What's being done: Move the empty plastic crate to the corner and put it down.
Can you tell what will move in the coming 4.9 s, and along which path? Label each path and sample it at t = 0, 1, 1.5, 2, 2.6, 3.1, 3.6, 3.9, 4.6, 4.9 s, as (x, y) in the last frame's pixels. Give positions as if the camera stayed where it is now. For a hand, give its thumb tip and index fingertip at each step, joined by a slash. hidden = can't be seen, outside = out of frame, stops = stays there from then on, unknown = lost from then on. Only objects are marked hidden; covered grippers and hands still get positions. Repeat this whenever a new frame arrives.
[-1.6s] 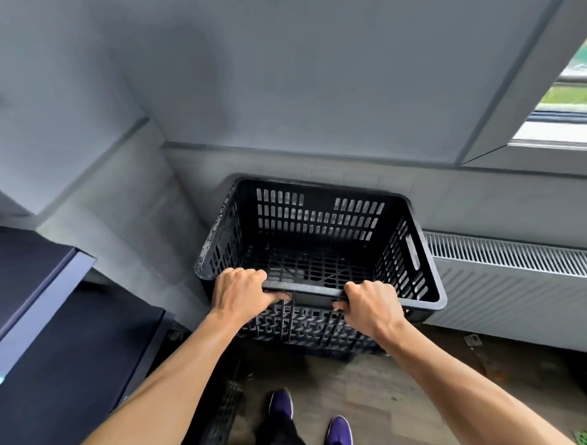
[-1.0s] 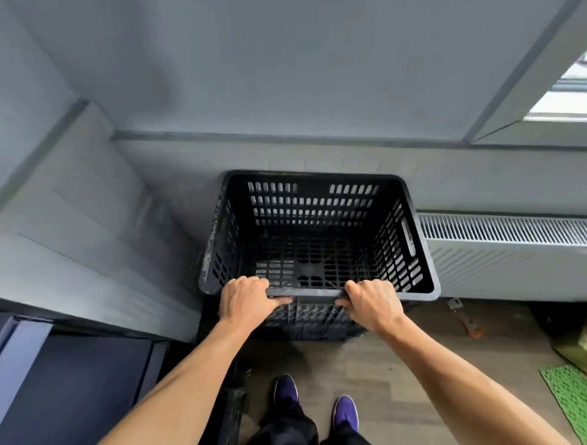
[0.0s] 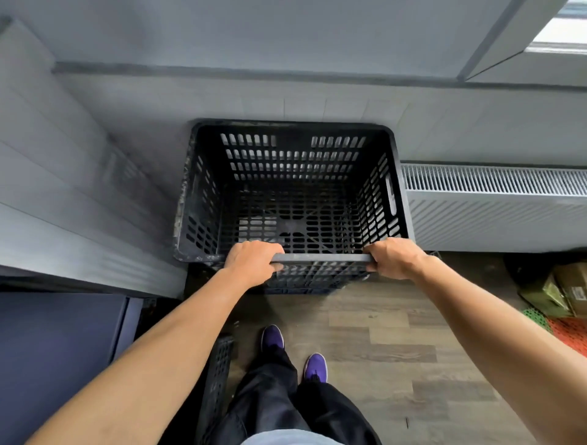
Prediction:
left hand: (282, 260)/(284, 253) (277, 259)/(270, 256) (277, 260)/(263, 257) (275, 264)/(268, 258) (238, 263)/(232, 261) (233, 256)/(219, 252) (238, 257)/(226, 247) (234, 260)/(224, 255) (237, 259)/(222, 258) (238, 260)/(222, 261)
right hand: (366, 266)/(370, 257) (344, 267)/(346, 260) (345, 258)/(346, 252) (344, 270)/(347, 262) (352, 261)/(348, 258) (351, 258)/(353, 253) (348, 256)/(351, 249) (347, 263)/(350, 256) (340, 262)/(349, 259) (341, 260)/(347, 260)

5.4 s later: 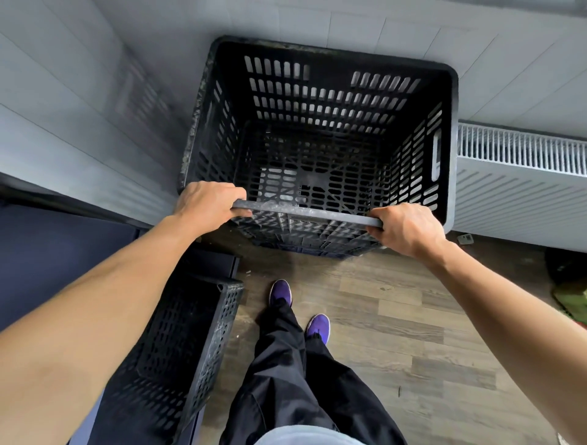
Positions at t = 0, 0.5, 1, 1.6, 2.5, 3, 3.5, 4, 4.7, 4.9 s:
left hand: (255, 210)/(237, 205) (254, 204)/(231, 202) (256, 208)/(245, 199) (252, 212)/(236, 204) (253, 207)/(237, 206) (252, 211)/(233, 211) (251, 210)/(230, 208) (253, 208)/(232, 207) (252, 210)/(242, 201) (256, 219)/(247, 187)
right hand: (368, 224)/(375, 226) (365, 222)/(374, 225) (367, 222)/(377, 225) (321, 223)/(330, 219) (323, 216)/(333, 211) (325, 219)/(333, 210) (325, 221)/(333, 212) (324, 218)/(334, 215) (320, 216)/(335, 215) (318, 220)/(336, 220)

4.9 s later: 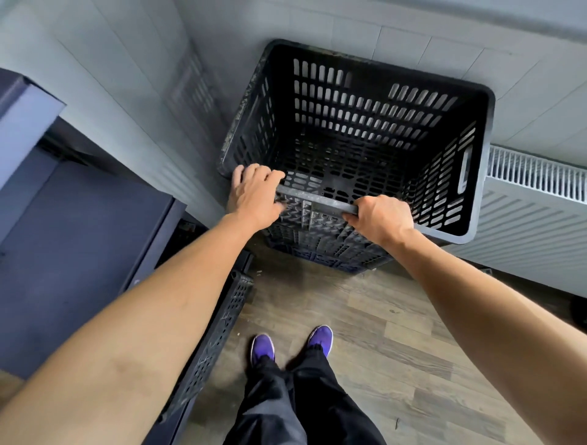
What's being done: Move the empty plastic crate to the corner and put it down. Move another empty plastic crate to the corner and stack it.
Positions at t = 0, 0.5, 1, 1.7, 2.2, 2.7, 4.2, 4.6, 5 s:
black plastic crate with rounded corners: (352, 152) (332, 219) stops
black plastic crate with emblem and corner posts: (213, 339) (213, 339) (213, 339) (213, 339) (142, 357) (130, 377) outside hidden hidden
left hand: (284, 203)/(281, 172) (262, 261)/(246, 221) (206, 376)/(192, 344) (210, 369)/(190, 354) (195, 366)/(189, 355) (190, 378)/(180, 371) outside outside outside
right hand: (343, 211)/(361, 215) (314, 243)/(307, 204) (244, 353)/(235, 331) (232, 333)/(214, 314) (218, 320)/(213, 311) (215, 332)/(215, 324) outside outside unknown

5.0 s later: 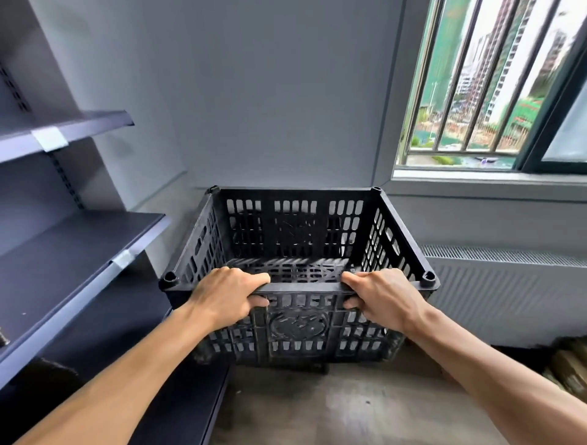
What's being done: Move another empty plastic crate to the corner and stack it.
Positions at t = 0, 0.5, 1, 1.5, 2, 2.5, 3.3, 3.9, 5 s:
black plastic crate with emblem and corner posts: (297, 271) (263, 218) (248, 194) (267, 184) (275, 181) (274, 183) (273, 186) (271, 189) (270, 191)
left hand: (272, 297)/(265, 282) (246, 239)/(249, 219) (240, 216)/(238, 206) (257, 205)/(257, 196) (261, 201)/(261, 193) (262, 202)/(260, 198) (265, 203)/(258, 199) (261, 206)/(255, 203) (261, 206)/(255, 199)
right hand: (345, 298)/(346, 283) (311, 241)/(312, 231) (291, 218)/(294, 210) (298, 206)/(303, 200) (299, 203)/(304, 196) (298, 203)/(306, 197) (302, 206)/(309, 199) (300, 207)/(307, 201) (299, 209)/(304, 201)

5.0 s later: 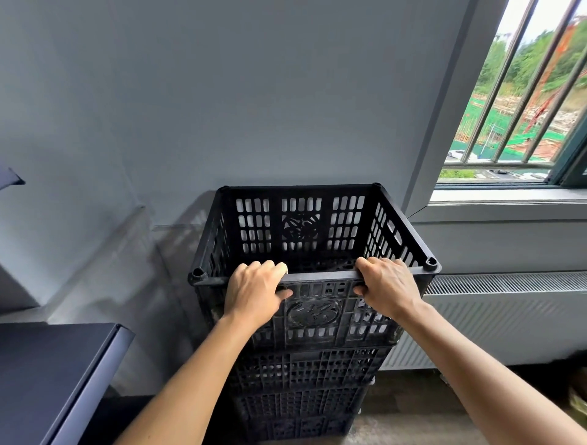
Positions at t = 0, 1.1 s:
left hand: (293, 288)/(281, 275) (296, 289)/(293, 264)
right hand: (354, 287)/(362, 274) (353, 299)/(350, 264)

